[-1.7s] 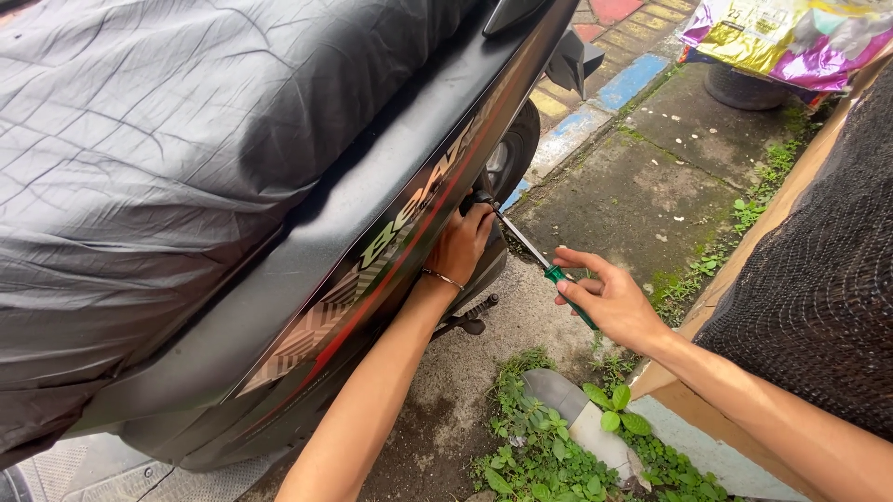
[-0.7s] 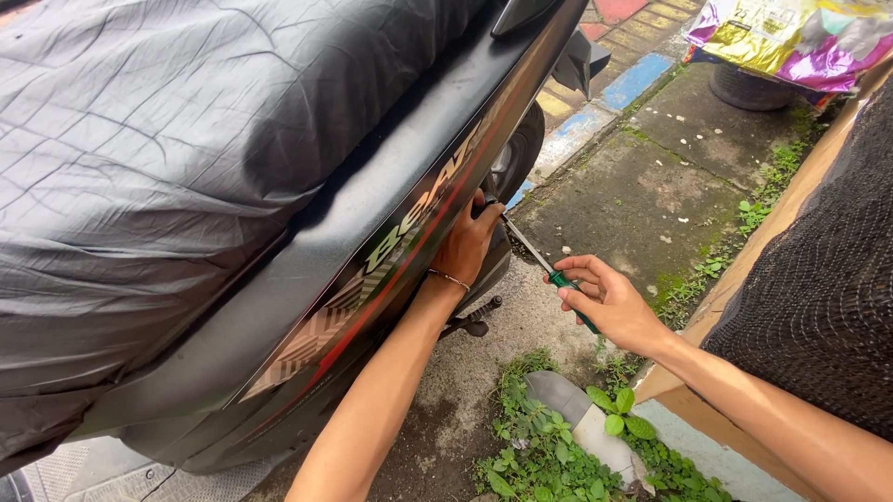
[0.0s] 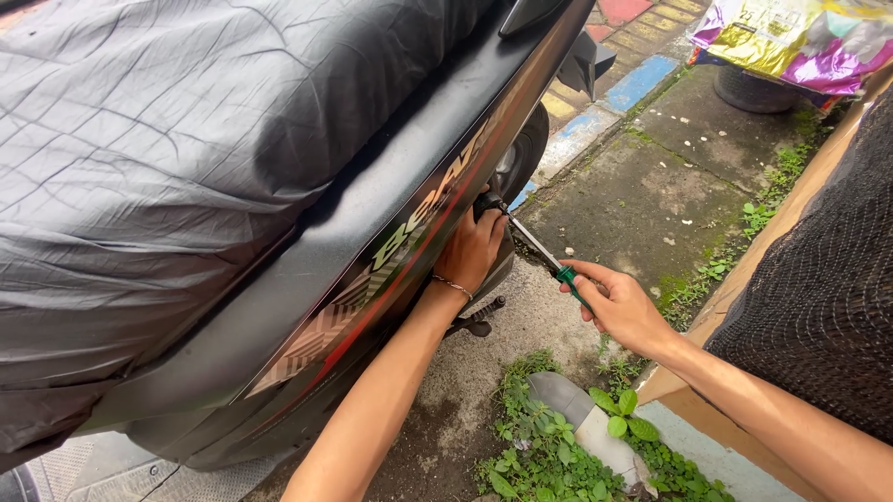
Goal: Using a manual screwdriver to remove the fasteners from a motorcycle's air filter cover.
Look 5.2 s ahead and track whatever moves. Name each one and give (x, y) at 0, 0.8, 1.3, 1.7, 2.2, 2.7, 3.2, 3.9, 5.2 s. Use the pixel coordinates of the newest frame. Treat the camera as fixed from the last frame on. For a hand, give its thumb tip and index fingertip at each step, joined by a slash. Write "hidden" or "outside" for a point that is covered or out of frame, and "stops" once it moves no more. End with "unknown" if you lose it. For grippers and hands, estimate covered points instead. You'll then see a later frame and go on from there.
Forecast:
green-handled screwdriver: (558, 268) (560, 268) (559, 269) (558, 270) (564, 268) (563, 271) (562, 269) (561, 270) (571, 281)
left hand: (509, 214)/(504, 206) (505, 219)/(499, 216) (501, 217)/(498, 212) (503, 217)/(501, 213) (505, 217)/(501, 212) (503, 216)/(501, 212) (505, 218)/(503, 213) (504, 219)/(504, 215) (523, 216)/(521, 219)
right hand: (582, 280)/(561, 265) (577, 288)/(568, 256) (572, 283)/(559, 284) (571, 290)/(564, 269) (573, 281)/(569, 262) (566, 298)/(567, 262) (586, 283)/(571, 267) (583, 283)/(567, 267) (587, 297)/(572, 277)

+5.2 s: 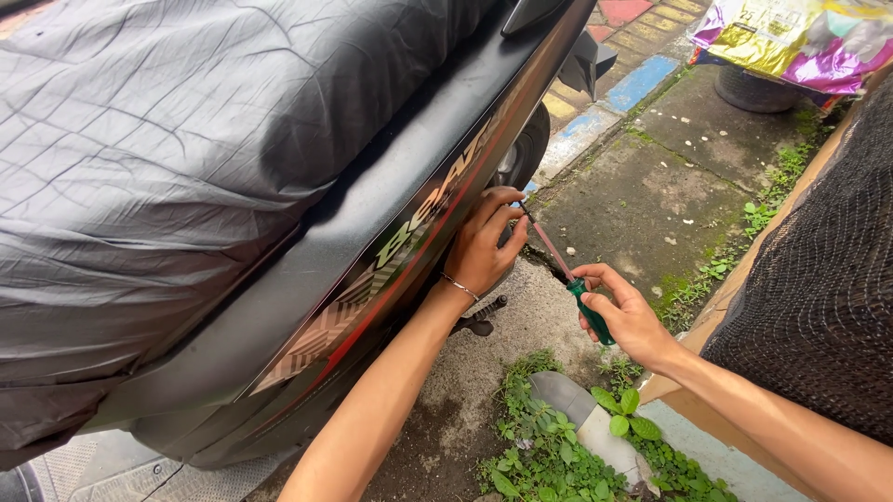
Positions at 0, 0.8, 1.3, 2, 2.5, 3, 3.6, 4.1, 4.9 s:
green-handled screwdriver: (572, 280) (586, 265) (530, 274) (507, 279) (508, 276) (512, 280) (560, 290) (511, 320) (481, 326)
small black screw: (519, 204) (566, 165) (472, 139) outside outside outside stops
left hand: (524, 216)/(522, 219) (568, 181)/(556, 183) (480, 176)/(462, 163) outside outside outside (537, 338)/(518, 323) (476, 284)/(474, 288) (443, 277)/(457, 290)
right hand: (588, 296)/(573, 277) (596, 289)/(586, 270) (549, 301)/(534, 277) (526, 300)/(503, 277) (527, 297)/(505, 275) (533, 299)/(508, 278) (580, 309)/(555, 302) (540, 339)/(516, 318) (496, 341)/(480, 323)

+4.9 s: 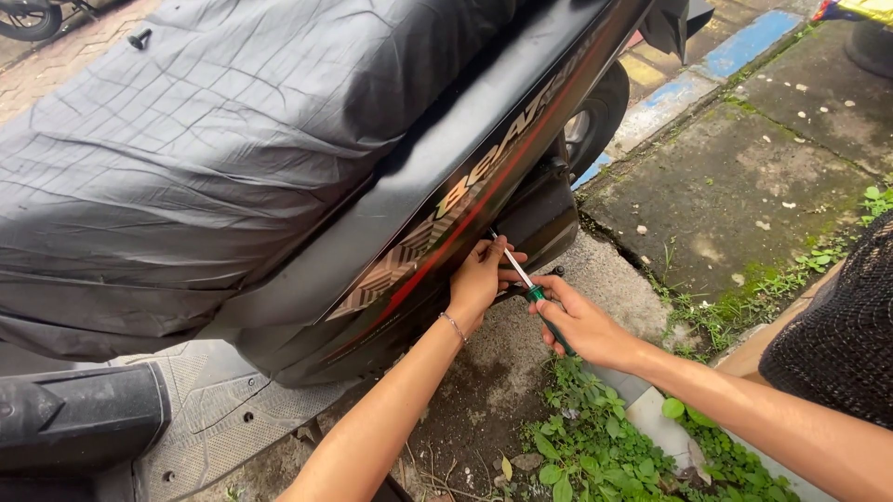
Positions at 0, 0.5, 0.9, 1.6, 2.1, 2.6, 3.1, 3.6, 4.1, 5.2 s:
left hand: (500, 238)/(512, 252) (503, 235)/(513, 255) (501, 233)/(509, 254) (502, 234)/(511, 255) (498, 239)/(499, 253) (489, 236)/(493, 252) (481, 235)/(498, 254) (486, 241)/(491, 247) (504, 242)/(505, 252) (504, 244)/(505, 253)
right hand: (545, 302)/(532, 285) (548, 302)/(533, 285) (545, 298)/(534, 281) (554, 306)/(548, 285) (547, 309)/(538, 293) (548, 304)/(537, 291) (549, 290)/(538, 310) (547, 296)/(536, 302) stops

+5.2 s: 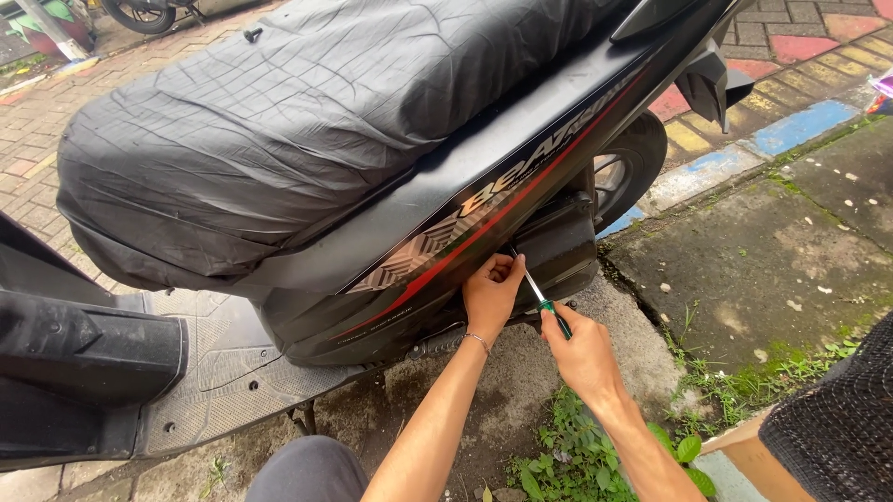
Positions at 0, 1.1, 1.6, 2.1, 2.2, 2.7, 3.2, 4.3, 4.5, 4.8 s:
right hand: (545, 322)/(547, 319) (557, 318)/(525, 318) (541, 324)/(530, 331) (542, 323)/(538, 320) stops

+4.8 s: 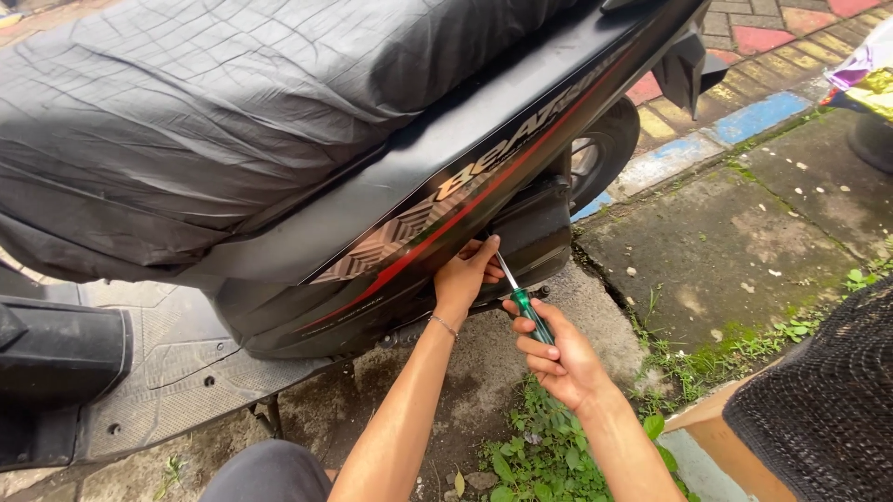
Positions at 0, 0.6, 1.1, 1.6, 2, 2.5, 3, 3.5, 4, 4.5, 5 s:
right hand: (534, 304)/(507, 306) (515, 320)/(516, 315) (536, 307)/(506, 303) (543, 313)/(510, 302) (531, 309)/(503, 305) (526, 317)/(514, 319) (537, 316)/(503, 305) (525, 310)/(518, 305) (534, 311)/(507, 306) (533, 311)/(500, 305) (517, 316)/(520, 302)

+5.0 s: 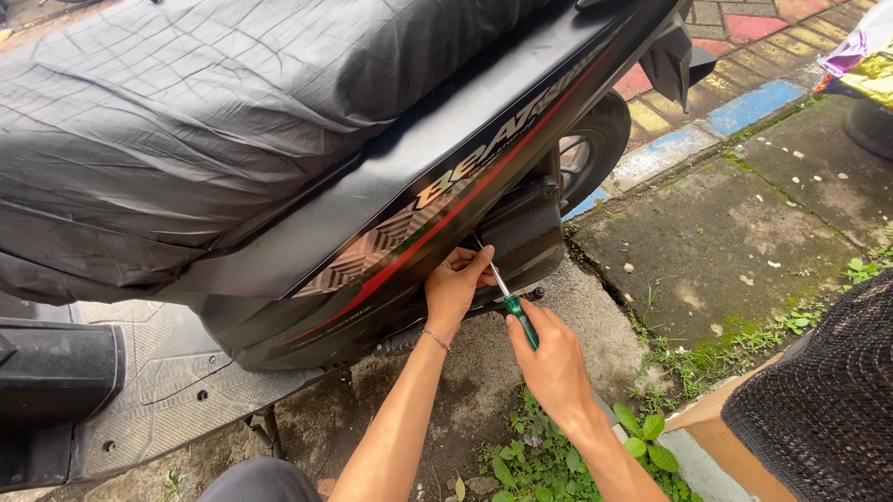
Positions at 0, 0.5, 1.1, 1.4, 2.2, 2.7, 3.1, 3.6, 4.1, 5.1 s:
right hand: (509, 320)/(512, 305) (533, 318)/(504, 309) (522, 317)/(497, 313) (511, 322)/(508, 312) (531, 319)/(496, 319) (515, 326)/(512, 311) (512, 327)/(515, 310) (529, 323)/(494, 314) (528, 320)/(495, 315) (518, 326)/(519, 304)

